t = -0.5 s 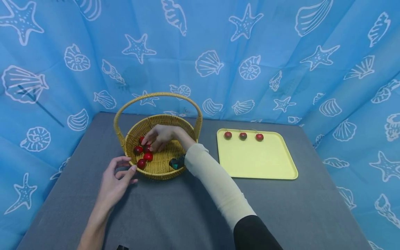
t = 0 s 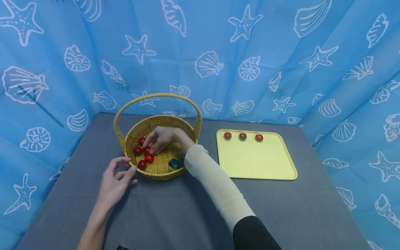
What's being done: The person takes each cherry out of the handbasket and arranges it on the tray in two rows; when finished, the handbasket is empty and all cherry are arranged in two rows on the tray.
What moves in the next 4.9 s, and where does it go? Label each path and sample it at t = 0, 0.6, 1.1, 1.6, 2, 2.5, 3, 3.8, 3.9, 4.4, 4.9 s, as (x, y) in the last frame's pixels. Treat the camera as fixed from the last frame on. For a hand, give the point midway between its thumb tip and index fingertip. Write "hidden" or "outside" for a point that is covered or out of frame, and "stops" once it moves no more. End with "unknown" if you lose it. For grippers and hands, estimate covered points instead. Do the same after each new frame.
dark red cherry: (148, 150) (149, 148) (151, 141) (159, 140) (173, 144) (204, 139) (235, 132) (265, 124) (268, 125) (276, 130) (274, 138)
right hand: (150, 150) (151, 147) (153, 142) (162, 141) (177, 145) (206, 143) (235, 136) (266, 125) (269, 125) (277, 131) (276, 139)

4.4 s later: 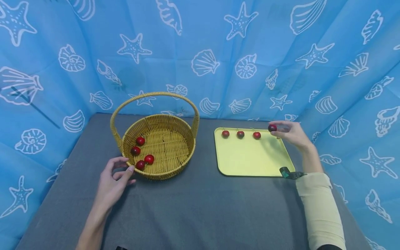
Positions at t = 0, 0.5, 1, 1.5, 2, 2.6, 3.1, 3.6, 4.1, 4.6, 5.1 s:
dark red cherry: (273, 128) (271, 136) stops
right hand: (274, 129) (273, 136) (274, 136) (275, 134) (272, 127) (261, 122) (241, 128) (211, 134) (173, 138) (150, 138) (144, 145)

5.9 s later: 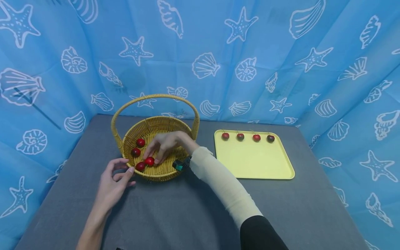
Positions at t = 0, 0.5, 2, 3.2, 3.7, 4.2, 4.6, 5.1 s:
bright red cherry: (149, 162) (149, 156) (205, 137) (233, 135) (231, 143) (229, 149) stops
right hand: (154, 161) (152, 157) (207, 140) (236, 137) (234, 146) (233, 151) stops

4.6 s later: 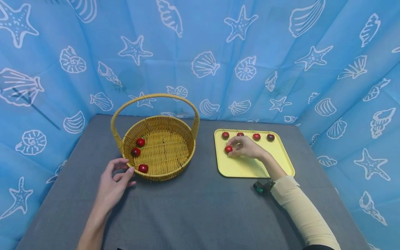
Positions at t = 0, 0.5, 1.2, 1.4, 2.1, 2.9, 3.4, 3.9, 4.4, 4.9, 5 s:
right hand: (232, 151) (234, 151) (233, 145) (229, 143) (200, 139) (158, 143) (143, 148) (146, 162) (147, 169) (147, 165) (147, 163)

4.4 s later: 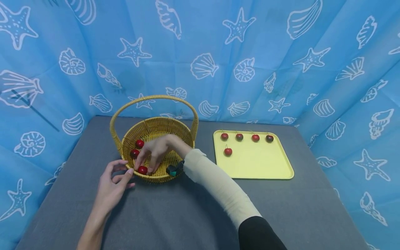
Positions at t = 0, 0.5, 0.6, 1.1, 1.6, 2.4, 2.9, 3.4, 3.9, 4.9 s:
red cherry: (143, 170) (143, 165) (143, 163) (149, 156) (165, 152) (214, 136) (234, 137) (245, 140) (245, 147) (244, 151)
right hand: (146, 170) (145, 166) (146, 164) (151, 156) (167, 155) (215, 141) (236, 141) (246, 143) (249, 148) (245, 153)

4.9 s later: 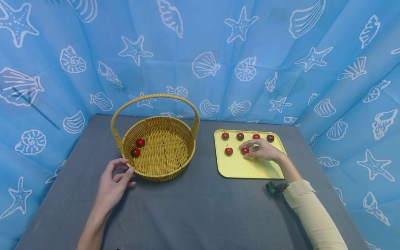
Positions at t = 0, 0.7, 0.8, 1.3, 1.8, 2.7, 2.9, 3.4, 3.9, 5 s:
right hand: (246, 153) (251, 147) (252, 146) (245, 145) (229, 141) (174, 132) (163, 130) (145, 126) (145, 134) (145, 144)

